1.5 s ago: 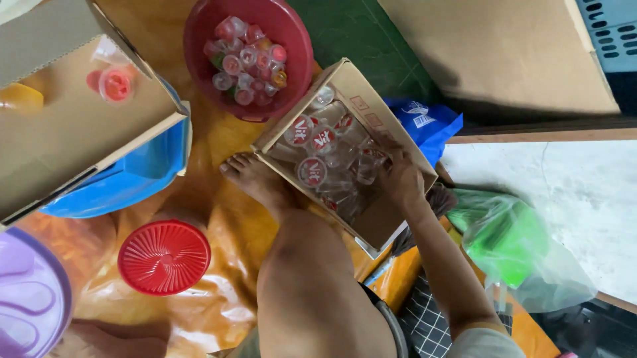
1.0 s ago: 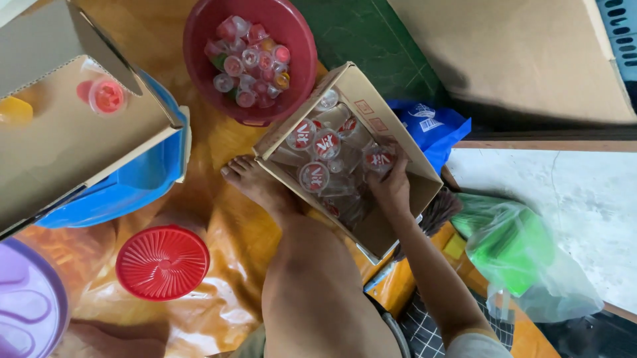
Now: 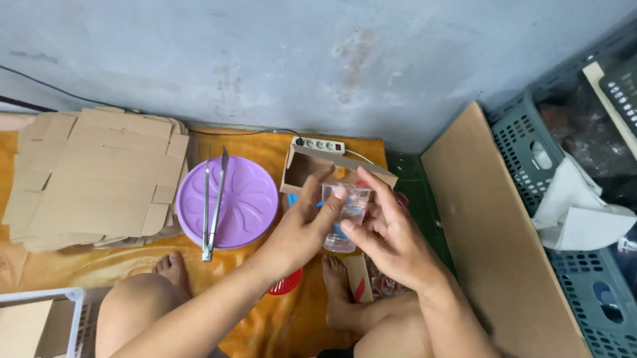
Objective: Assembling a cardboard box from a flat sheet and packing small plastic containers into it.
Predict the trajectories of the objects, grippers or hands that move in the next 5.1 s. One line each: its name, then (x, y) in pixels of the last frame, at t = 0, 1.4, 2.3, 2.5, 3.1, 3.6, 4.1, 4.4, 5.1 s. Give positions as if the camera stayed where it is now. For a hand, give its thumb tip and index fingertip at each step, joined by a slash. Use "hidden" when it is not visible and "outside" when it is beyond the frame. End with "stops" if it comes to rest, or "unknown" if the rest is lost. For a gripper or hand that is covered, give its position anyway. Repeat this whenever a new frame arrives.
clear water cup with red Vit lid: (343, 215) (337, 217) (332, 220) (331, 220) (334, 211) stops
left hand: (342, 194)/(340, 167) (326, 190)/(335, 188) (321, 190)/(332, 189) (320, 190)/(331, 189) (324, 188)/(331, 174) (330, 193)/(337, 178) (332, 192)/(336, 182) (331, 193)/(334, 180) (331, 195)/(330, 179)
right hand: (350, 223)/(359, 172) (361, 190)/(332, 186) (354, 197)/(339, 178) (353, 200)/(342, 176) (356, 198)/(344, 183) (353, 197)/(351, 180) (356, 195)/(349, 182) (354, 198)/(348, 183) (350, 196)/(347, 180)

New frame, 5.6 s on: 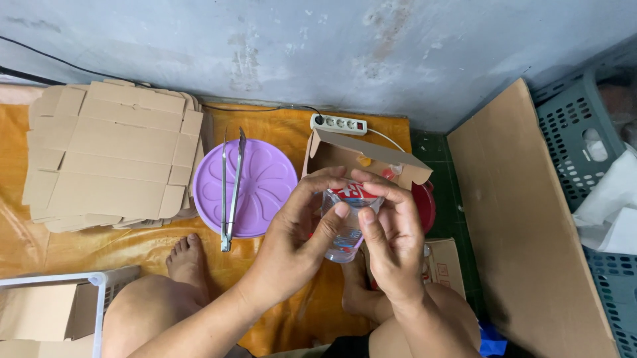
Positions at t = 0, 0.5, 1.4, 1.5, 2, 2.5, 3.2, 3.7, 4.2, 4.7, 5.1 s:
right hand: (367, 215)/(367, 191) (371, 215)/(368, 197) (371, 208)/(366, 194) (369, 208)/(365, 194) (367, 208)/(363, 195) (356, 211)/(354, 194) (370, 206)/(361, 190) (371, 205)/(364, 196) (356, 212)/(356, 196) stops

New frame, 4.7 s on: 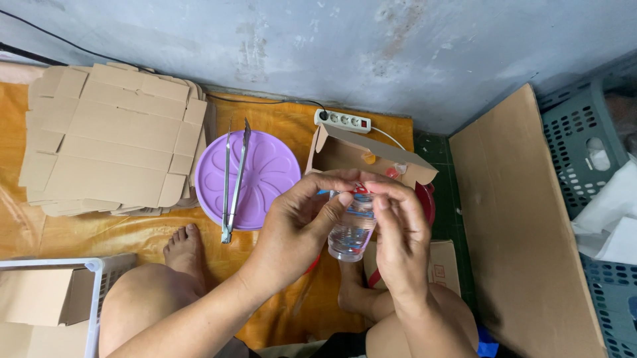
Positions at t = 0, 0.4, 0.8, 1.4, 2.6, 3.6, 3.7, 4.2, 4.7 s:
clear water cup with red Vit lid: (351, 223) (350, 222) (350, 223) (350, 221) (349, 221) (345, 221) (344, 222) (343, 209) (340, 197)
left hand: (347, 200)/(355, 189) (351, 204)/(356, 186) (350, 203)/(356, 190) (351, 204)/(355, 183) (344, 198)/(346, 192) (348, 202)/(350, 191) (349, 201)/(350, 193) (340, 191)/(341, 176) (334, 182)/(329, 158)
right hand: (383, 202)/(370, 188) (381, 201)/(368, 187) (380, 202)/(366, 190) (371, 207)/(368, 180) (374, 201)/(363, 186) (369, 200)/(358, 187) (369, 200)/(358, 188) (343, 219)/(382, 161) (340, 218)/(365, 170)

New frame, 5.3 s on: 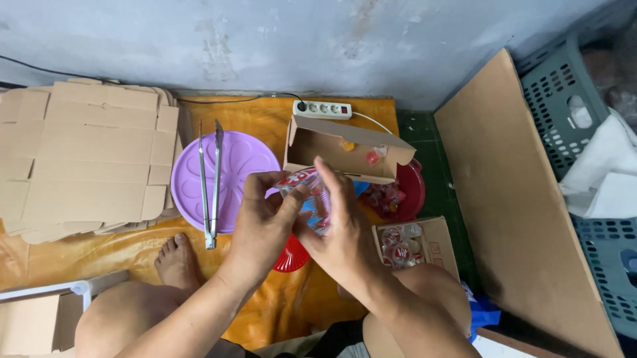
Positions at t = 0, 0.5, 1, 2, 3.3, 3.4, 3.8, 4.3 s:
clear water cup with red Vit lid: (310, 197) (317, 196) (358, 162) (363, 161) (363, 156) (363, 156) stops
left hand: (303, 186)/(285, 173) (305, 189)/(285, 183) (317, 207)/(313, 194) (320, 212)/(324, 209) (331, 221)/(332, 219) stops
right hand: (291, 218)/(317, 161) (301, 211)/(315, 177) (358, 178)/(355, 161) (363, 172)/(357, 153) (359, 165)/(362, 142) (358, 167)/(363, 143) stops

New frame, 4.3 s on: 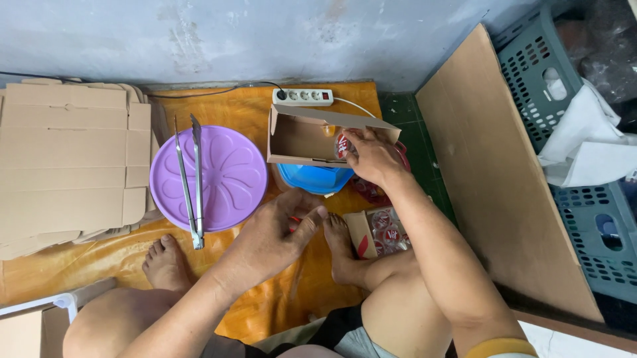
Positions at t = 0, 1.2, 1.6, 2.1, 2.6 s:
left hand: (323, 212)/(326, 208) (190, 243)/(184, 242) (230, 284)/(195, 241) (192, 244)/(181, 236) (199, 239)/(186, 244)
right hand: (342, 152)/(343, 131) (441, 160)/(435, 160) (431, 276)/(433, 272) (394, 289)/(396, 287) (407, 280)/(405, 287)

